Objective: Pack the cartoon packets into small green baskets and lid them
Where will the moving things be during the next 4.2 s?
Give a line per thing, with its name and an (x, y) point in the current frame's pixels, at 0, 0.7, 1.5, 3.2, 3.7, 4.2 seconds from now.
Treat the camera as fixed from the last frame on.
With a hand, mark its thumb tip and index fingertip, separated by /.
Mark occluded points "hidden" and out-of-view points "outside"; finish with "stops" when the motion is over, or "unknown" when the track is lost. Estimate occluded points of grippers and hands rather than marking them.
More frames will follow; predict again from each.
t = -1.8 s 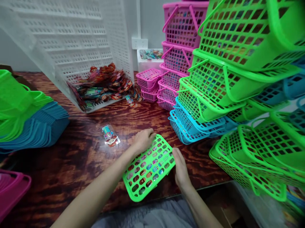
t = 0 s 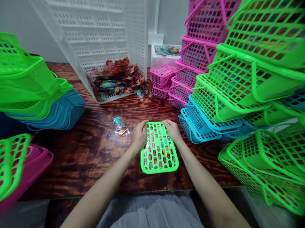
green lidded basket filled with packets: (159, 148) (157, 136) (157, 136) (155, 144) (148, 147) (138, 134)
left hand: (145, 126)/(149, 121) (155, 159)/(160, 144) (156, 152)/(159, 138) (135, 141)/(135, 147) (139, 166)/(140, 146) (121, 135)/(127, 129)
right hand: (163, 120)/(162, 125) (162, 158)/(158, 147) (177, 142)/(175, 133) (175, 137)/(170, 135) unknown

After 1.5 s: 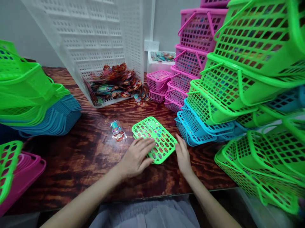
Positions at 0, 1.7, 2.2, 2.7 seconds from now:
green lidded basket filled with packets: (155, 139) (152, 148) (146, 151) (135, 137)
left hand: (154, 155)/(156, 141) (133, 145)/(132, 151) (137, 171)/(137, 150) (118, 139)/(125, 133)

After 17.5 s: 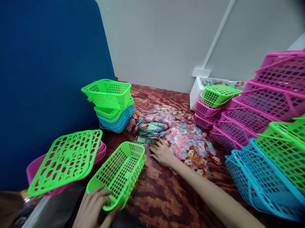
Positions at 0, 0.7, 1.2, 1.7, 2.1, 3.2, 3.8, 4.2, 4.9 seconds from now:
empty small green basket: (118, 174) (122, 149) stops
stack of pink cartoon packets: hidden hidden (181, 164) (171, 173) (171, 195) (175, 205) (176, 202) (175, 206) (176, 214)
left hand: (114, 207)/(110, 206) (147, 187)/(153, 174) (171, 158)/(169, 149) (161, 180)/(160, 157) (159, 201)/(157, 174) (162, 207)/(167, 189) (165, 205)/(168, 192) (164, 207)/(166, 197) (162, 215)/(166, 204)
right hand: (150, 156)/(149, 149) (190, 150)/(188, 144) (194, 152)/(198, 150) (182, 184)/(174, 169) (188, 208)/(176, 185) (178, 216)/(170, 191) (181, 201)/(173, 189) (182, 203)/(173, 189) outside/(179, 189)

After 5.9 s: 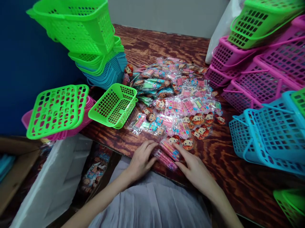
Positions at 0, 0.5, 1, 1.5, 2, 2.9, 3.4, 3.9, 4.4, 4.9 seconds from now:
stack of pink cartoon packets: (167, 155) (167, 153) (167, 166) (162, 167) (162, 165) (161, 165) (160, 166) (161, 165) (161, 164) (163, 165)
small bunch of pink cartoon packets: hidden hidden hidden (174, 137) (172, 141) (163, 136) (164, 143) (172, 136) (168, 137) (166, 153)
left hand: (155, 156)/(158, 145) (158, 155)/(159, 144) (160, 160)/(171, 149) (149, 158)/(156, 153) (150, 158)/(153, 156) (149, 158)/(155, 155) (148, 158)/(154, 155) (148, 158)/(154, 156) (149, 158)/(154, 155) (152, 158)/(155, 156)
right hand: (179, 161)/(173, 144) (179, 160)/(173, 143) (173, 168)/(163, 159) (175, 124)/(173, 122) (180, 129)/(167, 119) (169, 142)/(166, 135) (167, 147)/(166, 136) (175, 145)/(173, 135) (174, 146)/(171, 137) (172, 157)/(167, 148)

